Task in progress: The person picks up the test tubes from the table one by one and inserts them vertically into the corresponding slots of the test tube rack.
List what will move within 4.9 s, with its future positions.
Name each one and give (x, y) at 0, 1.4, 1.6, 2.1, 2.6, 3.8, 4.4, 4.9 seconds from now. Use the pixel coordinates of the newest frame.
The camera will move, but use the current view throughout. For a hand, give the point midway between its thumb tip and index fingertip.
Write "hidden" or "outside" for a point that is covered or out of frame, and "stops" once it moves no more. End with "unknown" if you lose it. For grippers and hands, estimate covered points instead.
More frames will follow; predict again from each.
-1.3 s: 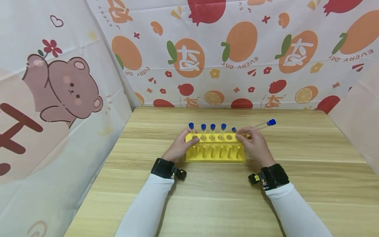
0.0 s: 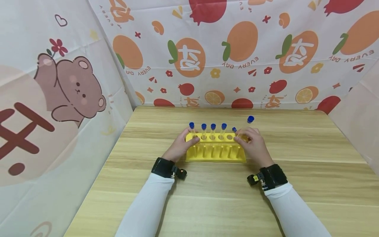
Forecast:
right hand: (226, 138) (227, 139) (227, 139) (227, 136) (228, 134) (231, 127) (227, 128) (229, 126)

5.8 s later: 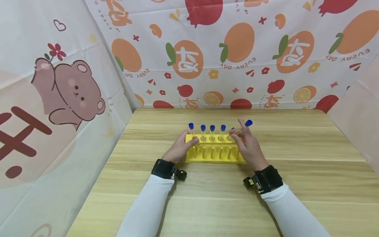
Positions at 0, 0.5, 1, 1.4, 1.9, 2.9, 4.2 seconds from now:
clear test tube with blue cap: (239, 130) (239, 129) (240, 126) (239, 127) (237, 129) (233, 132) (231, 135)

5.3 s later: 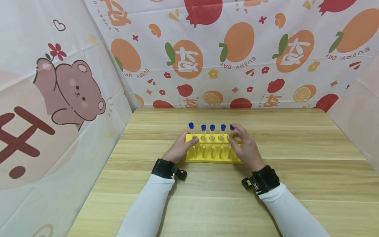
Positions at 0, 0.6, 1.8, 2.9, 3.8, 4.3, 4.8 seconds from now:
right hand: (221, 132) (221, 132) (222, 131) (222, 131) (247, 135) (243, 151) (237, 155)

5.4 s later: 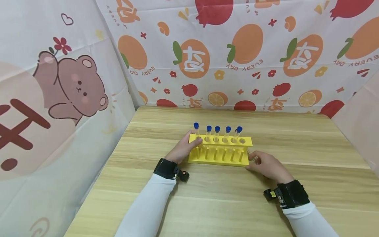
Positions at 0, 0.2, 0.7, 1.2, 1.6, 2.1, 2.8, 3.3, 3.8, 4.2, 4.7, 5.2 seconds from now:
right hand: (237, 164) (239, 165) (240, 159) (241, 158) (243, 156) (245, 159) (244, 158) (245, 158) (248, 159) (250, 155) (251, 151) (251, 147)

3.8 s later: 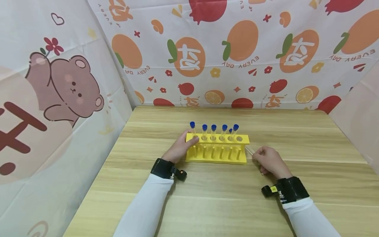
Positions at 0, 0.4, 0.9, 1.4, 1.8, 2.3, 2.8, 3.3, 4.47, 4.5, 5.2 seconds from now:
clear test tube with blue cap: (246, 147) (246, 146) (246, 145) (248, 144) (247, 145) (247, 145) (250, 143) (259, 140) (270, 143) (270, 143) (275, 147)
right hand: (246, 157) (248, 153) (249, 149) (249, 145) (247, 147) (247, 148) (256, 138) (268, 132) (278, 133) stops

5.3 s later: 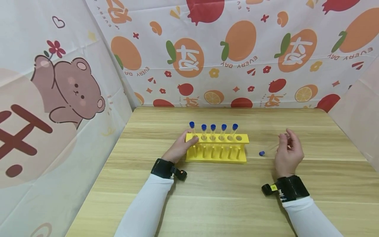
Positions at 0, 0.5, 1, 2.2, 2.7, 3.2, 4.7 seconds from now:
clear test tube with blue cap: (275, 146) (271, 144) (269, 142) (267, 140) (268, 140) (272, 137) (267, 136)
right hand: (275, 132) (267, 133) (256, 137) (249, 143) (248, 142) (254, 136) (250, 136)

